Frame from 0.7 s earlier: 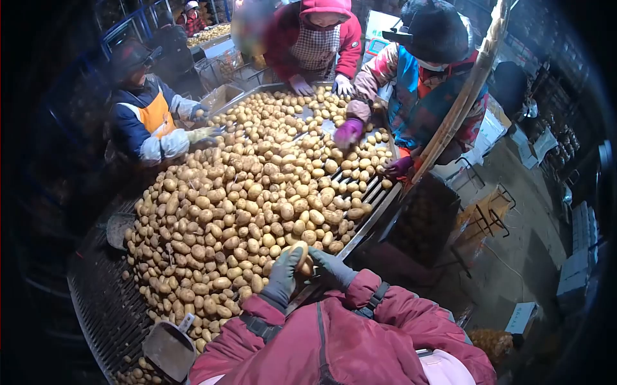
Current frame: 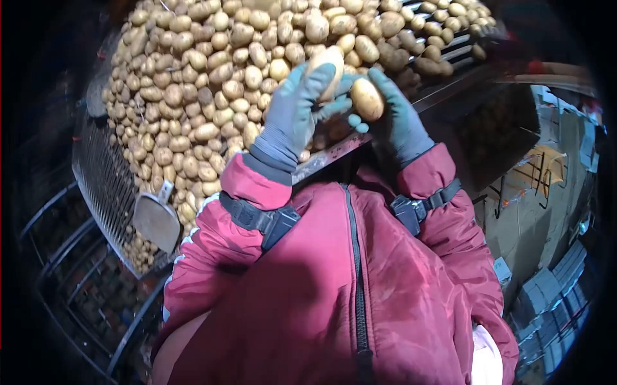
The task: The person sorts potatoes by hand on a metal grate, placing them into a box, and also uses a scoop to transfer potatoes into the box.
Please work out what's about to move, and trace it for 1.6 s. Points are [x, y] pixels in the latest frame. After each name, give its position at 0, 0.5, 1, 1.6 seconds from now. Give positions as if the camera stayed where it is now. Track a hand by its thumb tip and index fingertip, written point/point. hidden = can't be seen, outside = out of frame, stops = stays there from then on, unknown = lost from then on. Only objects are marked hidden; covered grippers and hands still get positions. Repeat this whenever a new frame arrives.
long pale potato: [326, 71] [305, 56] [329, 55] [384, 99]
oval yellow-brown potato: [366, 99] [365, 69] [365, 63] [417, 112]
left hand: [322, 83]/[332, 82] [297, 53]/[303, 53] [336, 67]/[319, 55] [359, 120]/[359, 83]
right hand: [379, 74]/[350, 80] [376, 51]/[345, 58] [380, 41]/[342, 45] [439, 90]/[389, 70]

